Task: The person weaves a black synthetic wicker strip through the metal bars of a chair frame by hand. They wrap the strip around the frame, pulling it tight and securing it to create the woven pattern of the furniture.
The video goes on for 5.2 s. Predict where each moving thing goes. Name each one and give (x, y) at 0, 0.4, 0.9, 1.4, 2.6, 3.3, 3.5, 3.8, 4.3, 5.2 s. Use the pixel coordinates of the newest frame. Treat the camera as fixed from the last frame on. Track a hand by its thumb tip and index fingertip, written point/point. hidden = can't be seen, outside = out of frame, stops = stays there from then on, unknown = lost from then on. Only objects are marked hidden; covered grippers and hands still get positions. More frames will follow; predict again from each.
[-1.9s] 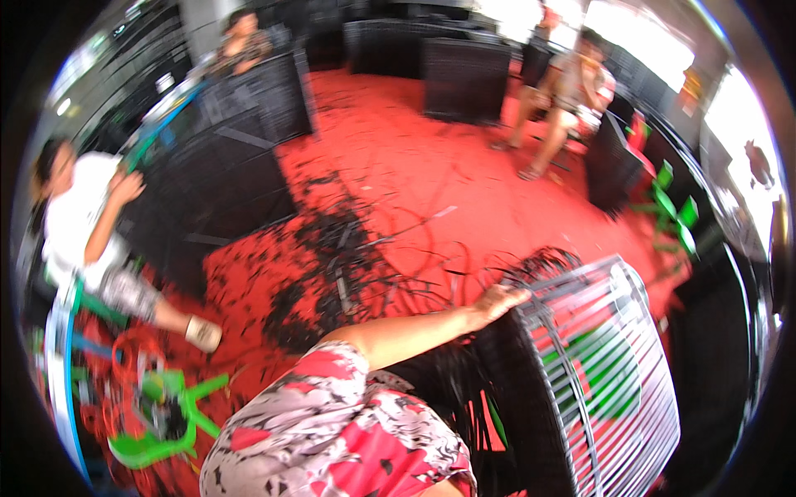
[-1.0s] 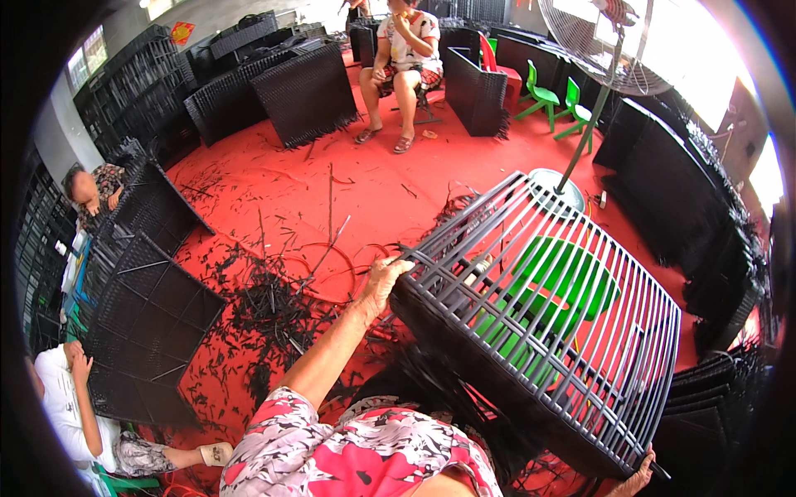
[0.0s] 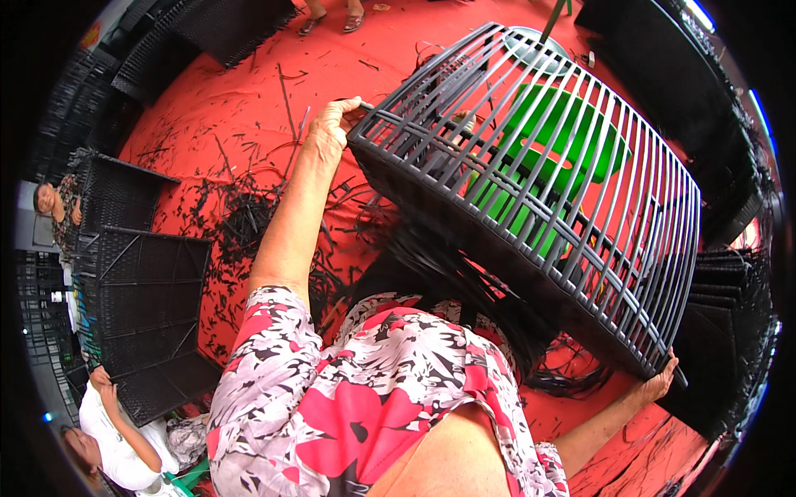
black chair frame with wicker slats: (535, 193) (538, 197) (541, 190) (521, 166) (586, 243) (570, 204) (535, 225) (541, 240) (541, 198) (540, 195)
black wicker strip: (516, 224) (527, 228) (507, 205) (482, 196) (552, 282) (539, 257) (494, 269) (501, 258) (497, 242) (496, 239)
left hand: (357, 97)/(362, 102) (363, 99)/(365, 102) (366, 102)/(367, 101) (377, 103)/(377, 104) (321, 109)/(324, 112) (284, 141)/(297, 138) (326, 154)/(332, 144) (370, 151)/(373, 151) (369, 140)/(370, 138) (361, 141)/(363, 142)
right hand: (675, 358)/(671, 348) (677, 364)/(671, 350) (662, 342)/(662, 322) (620, 296)/(612, 276) (677, 367)/(674, 359) (676, 338)/(680, 325) (662, 367)/(666, 353) (664, 395)/(669, 382) (664, 390)/(670, 377) (667, 384)/(668, 375)

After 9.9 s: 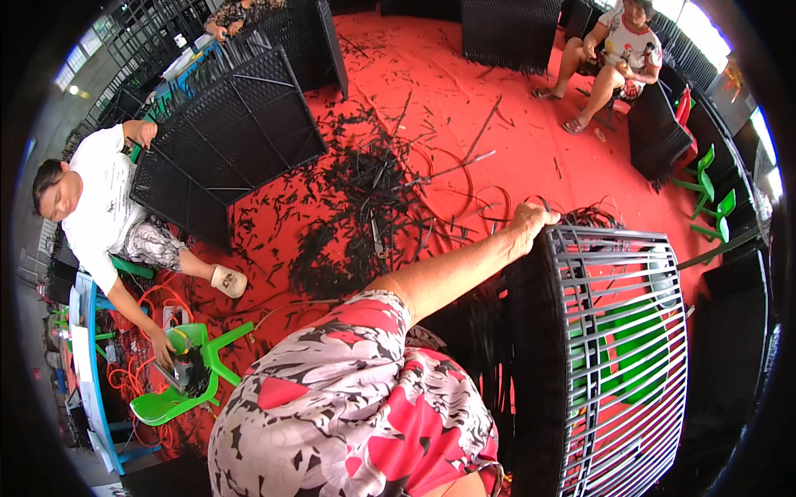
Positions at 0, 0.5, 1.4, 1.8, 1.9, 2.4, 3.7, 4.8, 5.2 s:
black chair frame with wicker slats: (603, 360) (603, 357) (600, 357) (615, 373) (620, 386) (601, 450) (605, 448) (601, 372) (605, 365)
black wicker strip: (568, 360) (567, 354) (559, 370) (567, 385) (563, 406) (557, 429) (579, 447) (567, 378) (571, 357)
left hand: (556, 214)/(547, 218) (547, 208)/(543, 212) (525, 211)/(523, 217) (532, 218)/(537, 223) (510, 188)/(506, 194) (587, 418)/(601, 423) (555, 490)/(573, 488) (551, 478)/(561, 470) (553, 448)/(569, 436)
right hand: outside outside outside outside outside outside outside outside/(569, 496) (562, 463)/(576, 464)

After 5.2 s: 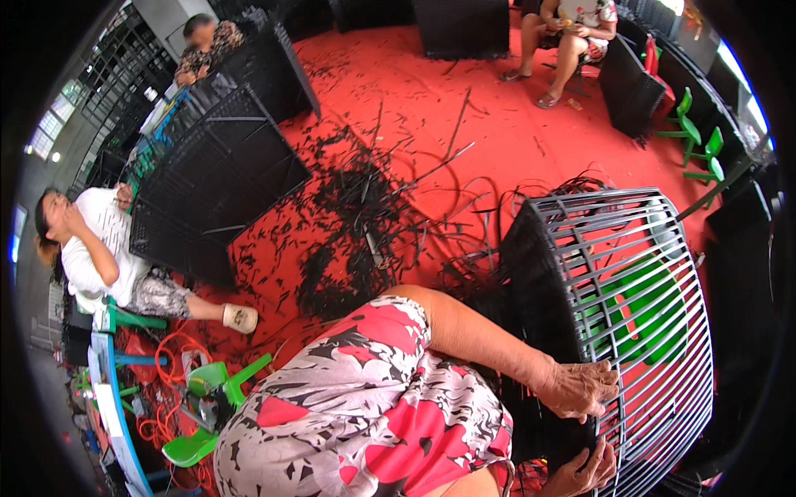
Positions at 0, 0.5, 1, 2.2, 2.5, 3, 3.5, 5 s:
black wicker strip: (578, 329) (583, 316) (584, 308) (588, 332) (576, 341) (585, 353) (586, 349) (546, 392)
black wicker strip: (603, 317) (603, 317) (603, 317) (603, 317) (603, 317) (603, 317) (603, 317) (619, 341)
left hand: (578, 425)/(593, 410) (586, 395)/(599, 372) (580, 374)/(594, 354) (574, 320)/(591, 291) (552, 295)/(566, 271) (550, 273)/(565, 255) (544, 257)/(558, 232) (602, 284)/(610, 276)
right hand: (590, 439)/(605, 437) (593, 415)/(610, 407) (584, 385)/(601, 384) (583, 346)/(597, 334) (576, 341)/(589, 326) (568, 315)/(582, 300) (568, 304)/(586, 282) (639, 430)/(648, 429)

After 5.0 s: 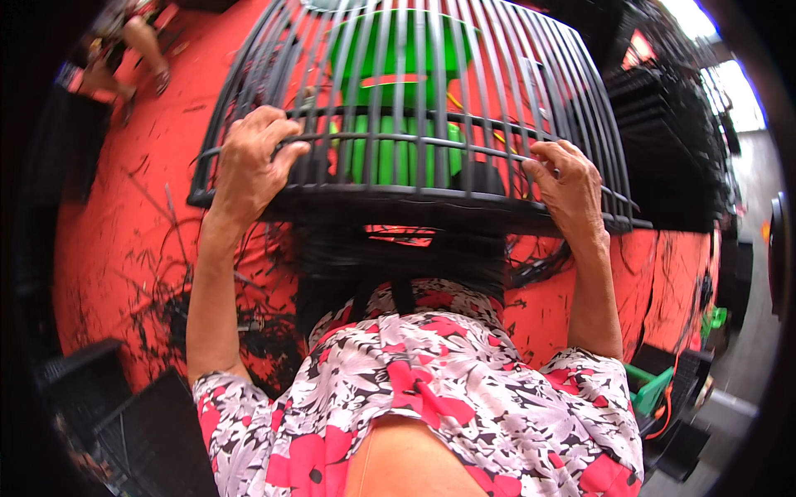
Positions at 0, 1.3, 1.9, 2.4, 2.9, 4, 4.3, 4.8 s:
black chair frame with wicker slats: (410, 118) (411, 105) (426, 144) stops
black wicker strip: (417, 116) (371, 145) (407, 177) (423, 111) (441, 91) (457, 102) (457, 104) (442, 94)
left hand: (298, 143)/(292, 128) (212, 149)/(213, 149) (183, 157)/(185, 160) (200, 101)/(203, 106) (189, 96)/(196, 99) (200, 84)/(204, 89) (205, 85)/(211, 90) (231, 76)/(234, 71)
right hand: (529, 163)/(538, 150) (567, 203)/(571, 180) (644, 224)/(644, 233) (641, 164)/(641, 171) (630, 141)/(622, 146) (635, 149)/(633, 148) (637, 152)/(635, 153) (645, 170)/(641, 166)

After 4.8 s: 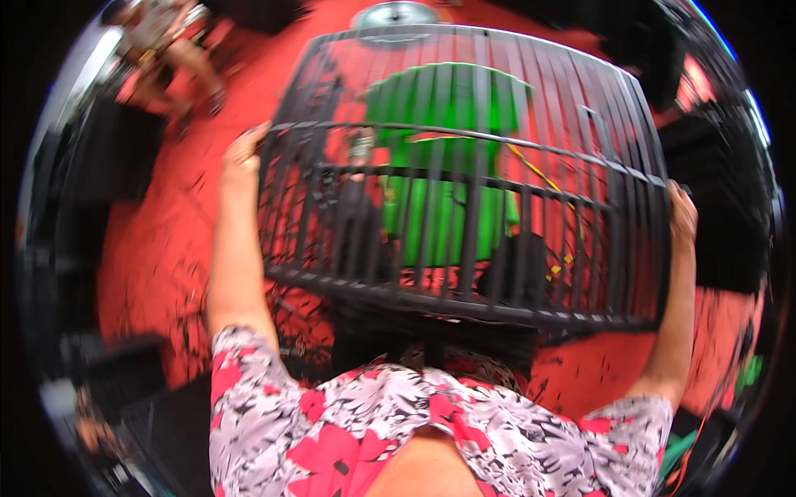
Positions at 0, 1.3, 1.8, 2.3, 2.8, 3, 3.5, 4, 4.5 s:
black wicker strip: (466, 134) (465, 126) (454, 173) stops
black wicker strip: hidden hidden hidden hidden hidden hidden (508, 325) (504, 338) (492, 325)
left hand: (274, 128)/(276, 123) (268, 127)/(272, 131) (211, 150)/(218, 147) (383, 330)/(393, 317) (434, 309)/(443, 293) (438, 314)/(445, 302) (438, 316)/(431, 321) (490, 334)/(485, 335) (464, 324)/(452, 327)
right hand: (672, 189)/(668, 184) (667, 178)/(663, 178) (687, 214)/(681, 213) (505, 345)/(504, 327) (477, 322)/(471, 307) (492, 329)/(486, 315) (583, 341)/(585, 335) (523, 341)/(528, 342) (525, 335)/(522, 327)

